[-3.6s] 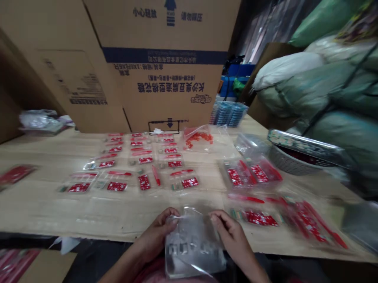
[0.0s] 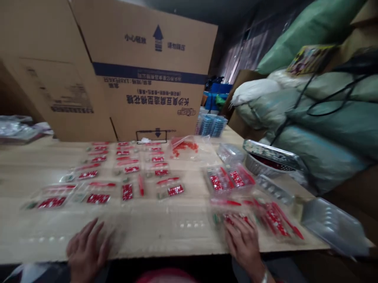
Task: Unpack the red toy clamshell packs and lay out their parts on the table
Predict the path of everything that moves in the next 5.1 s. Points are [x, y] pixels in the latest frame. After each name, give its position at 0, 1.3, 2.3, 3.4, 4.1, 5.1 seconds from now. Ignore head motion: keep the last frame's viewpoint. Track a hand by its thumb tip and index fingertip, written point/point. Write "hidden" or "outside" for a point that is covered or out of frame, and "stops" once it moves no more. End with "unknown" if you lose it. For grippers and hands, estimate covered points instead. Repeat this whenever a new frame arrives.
left hand: [104, 238]/[103, 225] [111, 236]/[109, 222] [111, 235]/[110, 222] [111, 235]/[110, 223] [109, 236]/[108, 221] [109, 234]/[107, 220]
right hand: [231, 226]/[226, 219] [224, 225]/[221, 221] [225, 227]/[220, 225] [220, 228]/[218, 224] [218, 230]/[217, 224] [217, 229]/[217, 224]

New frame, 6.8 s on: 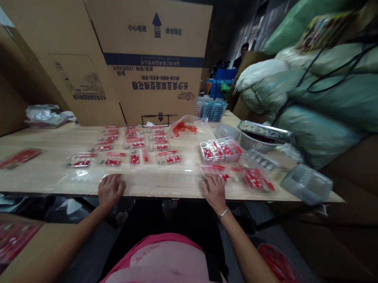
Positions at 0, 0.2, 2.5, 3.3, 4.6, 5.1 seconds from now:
left hand: [122, 180]/[122, 176] [122, 180]/[121, 175] [150, 160]/[149, 151] [185, 144]/[183, 146] [194, 160]/[197, 161] [192, 159]/[192, 157]

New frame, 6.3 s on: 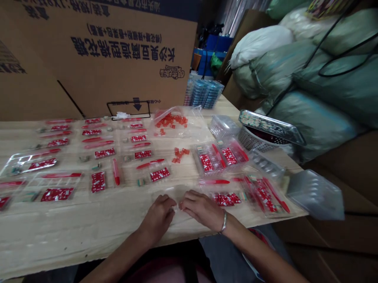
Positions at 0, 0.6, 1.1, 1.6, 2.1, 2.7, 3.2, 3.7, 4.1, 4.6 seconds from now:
small orange toy piece: hidden hidden [171, 179] [170, 200] [178, 197] hidden hidden hidden hidden [171, 205]
small orange toy piece: hidden hidden hidden hidden [156, 231] [165, 217] [169, 210] [165, 206] [171, 205] [163, 206]
left hand: [169, 211]/[177, 210] [175, 161]/[181, 163] [171, 182]/[172, 178] [168, 203]/[171, 205] [162, 227]/[166, 216] [154, 220]/[163, 222] [167, 210]/[172, 215] [158, 217]/[162, 226] [164, 208]/[170, 212] [158, 198]/[157, 191]
right hand: [183, 209]/[183, 212] [183, 201]/[184, 205] [172, 180]/[174, 178] [173, 203]/[171, 203] [177, 197]/[178, 195] [176, 216]/[172, 217] [174, 215]/[173, 215] [167, 208]/[165, 212] [173, 195]/[170, 197] [169, 182]/[170, 180]

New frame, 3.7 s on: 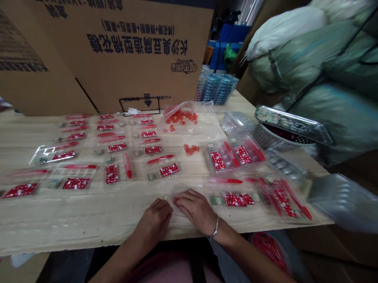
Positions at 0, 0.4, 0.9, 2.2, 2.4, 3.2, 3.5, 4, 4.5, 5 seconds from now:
small orange toy piece: hidden hidden [179, 177] [164, 201] [163, 199] [167, 204] [168, 213] [170, 229] [166, 216] [164, 203]
left hand: [167, 212]/[171, 220] [174, 204]/[179, 208] [168, 193]/[167, 186] [160, 215]/[166, 210] [157, 210]/[163, 213] [165, 207]/[172, 203] [164, 215]/[169, 217] [165, 237]/[173, 236] [165, 215]/[165, 220] [161, 206]/[166, 208]
right hand: [177, 203]/[175, 207] [182, 191]/[179, 193] [179, 178]/[180, 176] [168, 203]/[166, 205] [165, 203]/[163, 204] [168, 203]/[169, 205] [169, 214]/[167, 218] [174, 237]/[170, 238] [165, 223]/[169, 218] [168, 205]/[164, 209]

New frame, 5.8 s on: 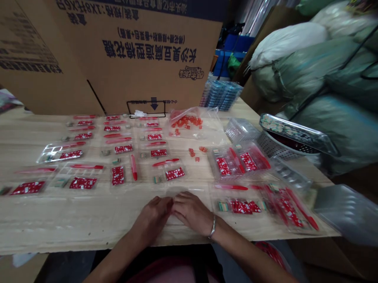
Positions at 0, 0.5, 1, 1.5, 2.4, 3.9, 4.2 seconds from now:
small orange toy piece: [197, 160] [196, 156] [156, 211] [157, 211] [158, 210] [151, 215] [159, 213]
left hand: [167, 211]/[174, 207] [171, 209]/[174, 212] [133, 229]/[137, 228] [136, 229]/[139, 227] [136, 227]/[139, 231] [149, 218]/[155, 213] [157, 215]/[164, 215]
right hand: [172, 212]/[173, 215] [197, 164]/[190, 163] [163, 210]/[161, 214] [158, 216]/[155, 215] [165, 213]/[160, 215] [157, 218]/[159, 218] [185, 160]/[181, 160]

